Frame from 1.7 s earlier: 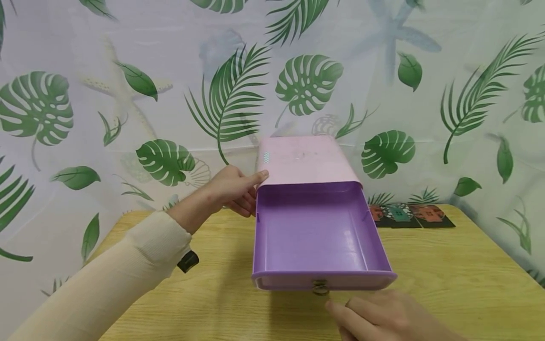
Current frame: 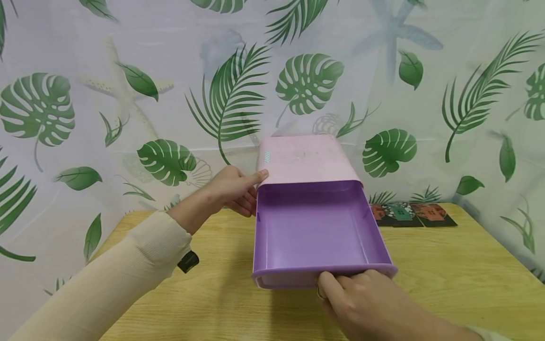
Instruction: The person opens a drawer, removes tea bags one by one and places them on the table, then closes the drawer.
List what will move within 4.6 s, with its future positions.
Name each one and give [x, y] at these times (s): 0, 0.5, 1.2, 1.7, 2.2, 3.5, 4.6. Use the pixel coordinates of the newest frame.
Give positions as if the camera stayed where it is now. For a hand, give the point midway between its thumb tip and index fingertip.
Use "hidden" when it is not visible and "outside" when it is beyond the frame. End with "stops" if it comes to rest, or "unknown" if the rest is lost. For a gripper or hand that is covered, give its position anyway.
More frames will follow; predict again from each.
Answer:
purple plastic drawer: [318, 245] [316, 238] [315, 229] [310, 220] [306, 212] [303, 195] [309, 192]
left hand: [272, 185] [272, 185] [272, 186] [272, 186] [273, 185] [272, 185] [269, 200]
right hand: [329, 286] [327, 271] [327, 253] [324, 241] [322, 229] [317, 206] [316, 211]

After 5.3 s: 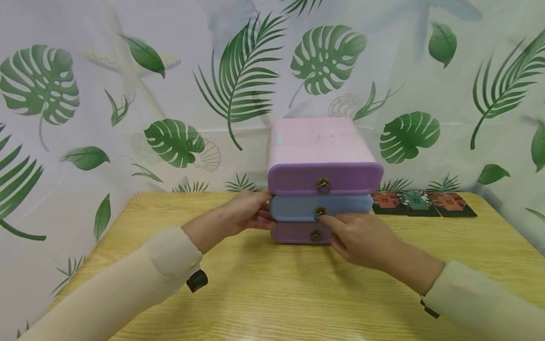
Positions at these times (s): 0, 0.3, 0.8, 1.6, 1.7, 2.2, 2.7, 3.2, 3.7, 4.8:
blue plastic drawer: [318, 207] [319, 206] [320, 208] [322, 217] [323, 219] [324, 223] [324, 228] [325, 233] [327, 239] [330, 248]
right hand: [329, 223] [329, 224] [332, 223] [333, 232] [333, 235] [334, 242] [336, 248] [337, 257] [340, 269] [345, 290]

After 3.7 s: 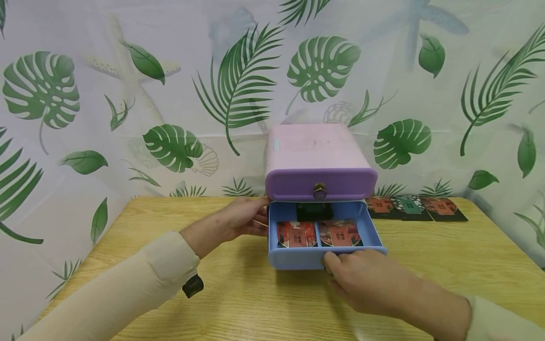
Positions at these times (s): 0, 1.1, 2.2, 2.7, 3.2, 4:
blue plastic drawer: [323, 242] [325, 251] stops
orange and black tea bag: [340, 234] [340, 234] [340, 234] [340, 234] [338, 259] [341, 251]
right hand: [336, 271] [340, 291] [332, 301] [340, 254] [341, 257] [340, 247]

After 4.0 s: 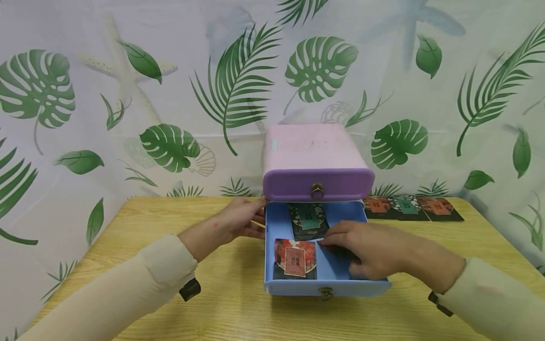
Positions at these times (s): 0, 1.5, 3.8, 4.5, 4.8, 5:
orange and black tea bag: [339, 251] [369, 222] [389, 242] [393, 259] [394, 258] [392, 253]
right hand: [338, 247] [368, 220] [387, 239] [386, 254] [380, 247] [379, 243]

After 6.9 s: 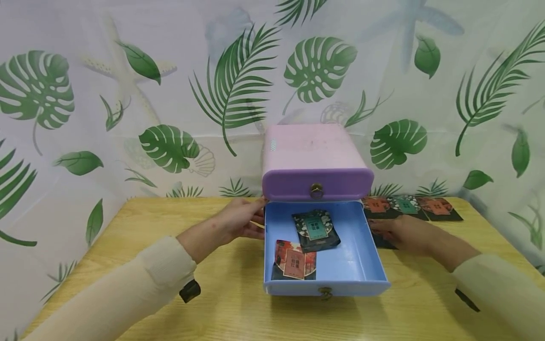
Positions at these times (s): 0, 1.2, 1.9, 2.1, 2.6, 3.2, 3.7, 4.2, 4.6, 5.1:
green and black tea bag: [316, 230] [316, 230] [316, 231] [316, 231] [322, 233] [333, 228] [358, 222] [392, 212] [411, 204] [421, 216]
right hand: [375, 226] [347, 231] [322, 232] [320, 231] [326, 229] [336, 226] [360, 221] [390, 211] [405, 204] [419, 219]

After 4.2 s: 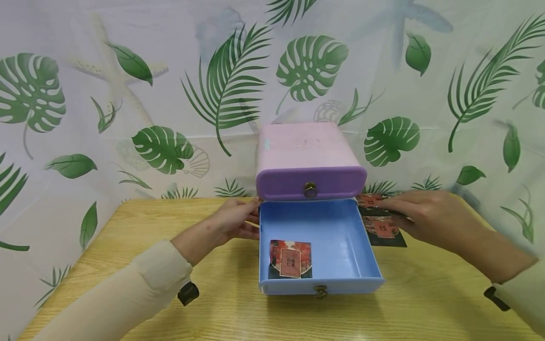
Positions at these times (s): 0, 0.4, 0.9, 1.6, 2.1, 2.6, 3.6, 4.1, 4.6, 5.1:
green and black tea bag: [383, 208] [402, 200] [414, 212] [413, 224] [418, 237] [417, 235] [420, 230] stops
right hand: [383, 208] [398, 201] [412, 216] [405, 223] [409, 237] [409, 235] [402, 204] [383, 191] [341, 223] [310, 247]

